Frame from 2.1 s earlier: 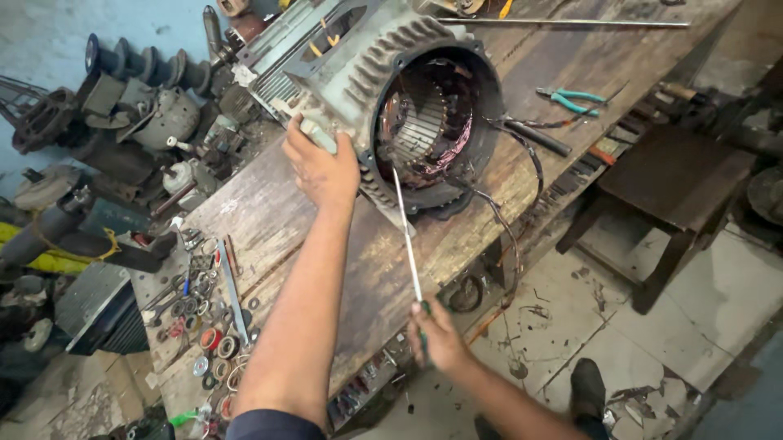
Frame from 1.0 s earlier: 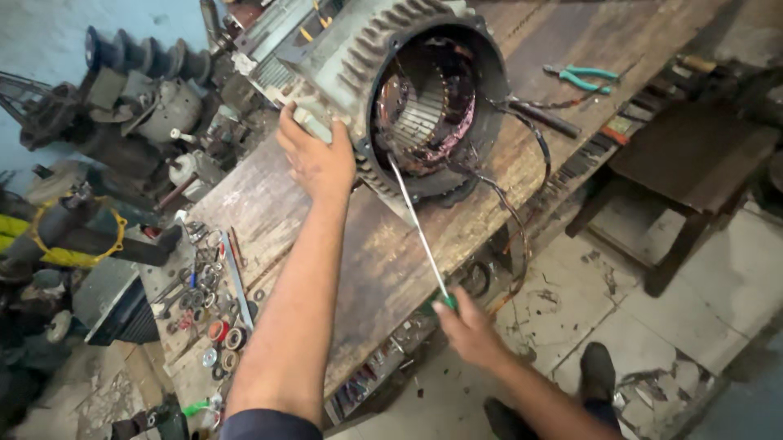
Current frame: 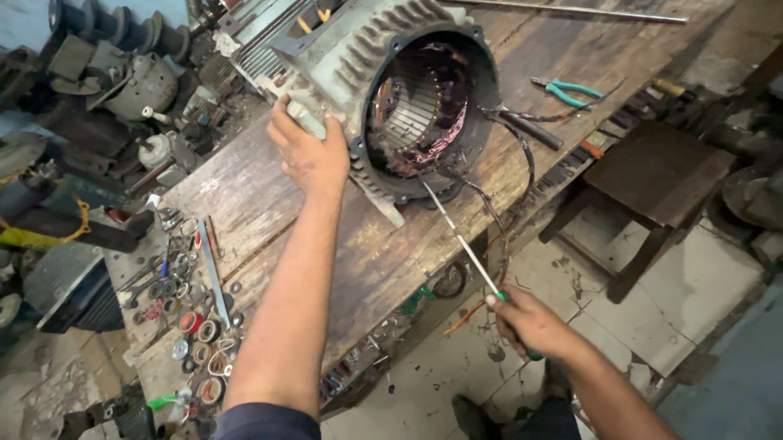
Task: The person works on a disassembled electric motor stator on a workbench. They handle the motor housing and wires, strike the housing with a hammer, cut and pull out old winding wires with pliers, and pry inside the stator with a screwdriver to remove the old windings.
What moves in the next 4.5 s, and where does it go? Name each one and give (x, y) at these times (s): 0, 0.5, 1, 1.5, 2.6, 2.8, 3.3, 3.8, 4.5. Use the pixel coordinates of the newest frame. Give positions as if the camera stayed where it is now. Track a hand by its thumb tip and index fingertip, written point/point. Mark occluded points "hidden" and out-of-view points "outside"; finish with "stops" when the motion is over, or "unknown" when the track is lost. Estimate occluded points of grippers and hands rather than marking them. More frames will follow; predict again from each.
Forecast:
long green-handled screwdriver: (477, 265) (455, 262) (444, 265) (442, 245) (469, 296) (459, 276) (458, 273) (503, 249) (522, 215)
left hand: (331, 118)/(282, 96) (332, 120)/(283, 98) (326, 122)/(281, 100) (328, 119)/(283, 97) (333, 120)/(284, 97) (331, 119)/(283, 97) (327, 123)/(281, 99) (327, 133)/(266, 118) (404, 198)/(396, 206)
right hand: (492, 297)/(491, 302) (457, 310)/(463, 312) (444, 313)/(460, 309) (438, 291)/(452, 281) (482, 352)/(477, 348) (472, 322)/(462, 317) (481, 311)/(470, 317) (548, 299)/(542, 292) (590, 231)/(576, 232)

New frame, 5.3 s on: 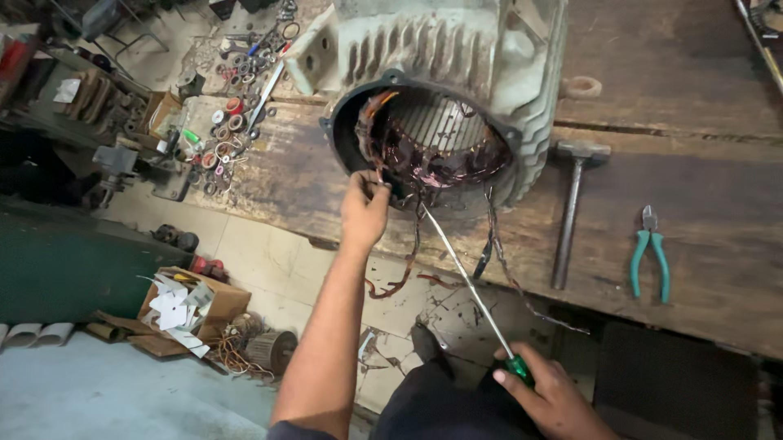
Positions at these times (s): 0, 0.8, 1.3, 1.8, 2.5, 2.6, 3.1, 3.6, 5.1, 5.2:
long green-handled screwdriver: (481, 303) (478, 306) (487, 305) (477, 286) (493, 278) (494, 277) (490, 280) (479, 277) (463, 277) (456, 273)
left hand: (385, 185)/(379, 178) (405, 206)/(402, 187) (402, 204)/(397, 186) (412, 196)/(405, 183) (410, 199)/(402, 192) (410, 198)/(400, 192) (408, 196)/(399, 195) (403, 199)/(395, 198) (390, 178)/(352, 158) (388, 178)/(351, 159)
right hand: (499, 375)/(498, 357) (499, 376)/(498, 354) (507, 377)/(510, 358) (498, 358)/(501, 337) (514, 355)/(518, 335) (516, 356)/(520, 335) (511, 353)/(516, 330) (501, 347)/(505, 326) (485, 353)/(483, 328) (478, 347)/(476, 324)

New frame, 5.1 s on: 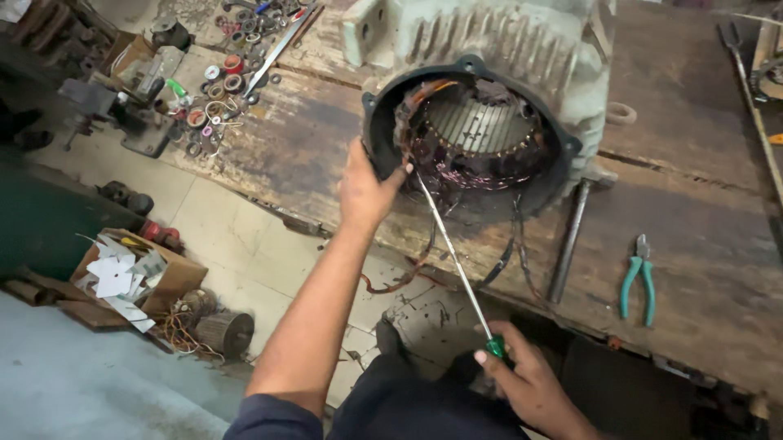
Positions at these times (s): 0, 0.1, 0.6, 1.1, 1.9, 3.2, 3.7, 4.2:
long green-handled screwdriver: (465, 280) (457, 275) (450, 281) (419, 283) (422, 263) (371, 221) (388, 261) (401, 264)
left hand: (406, 170)/(368, 143) (403, 169)/(368, 143) (420, 174)/(386, 142) (430, 178)/(392, 126) (451, 14)/outside (457, 77)/outside (447, 82)/outside (450, 83)/outside
right hand: (481, 358)/(479, 332) (473, 351)/(470, 327) (440, 334)/(445, 323) (397, 332)/(401, 316) (402, 326)/(414, 307) (329, 242)/(346, 246) (346, 294)/(362, 290) (368, 304)/(385, 299)

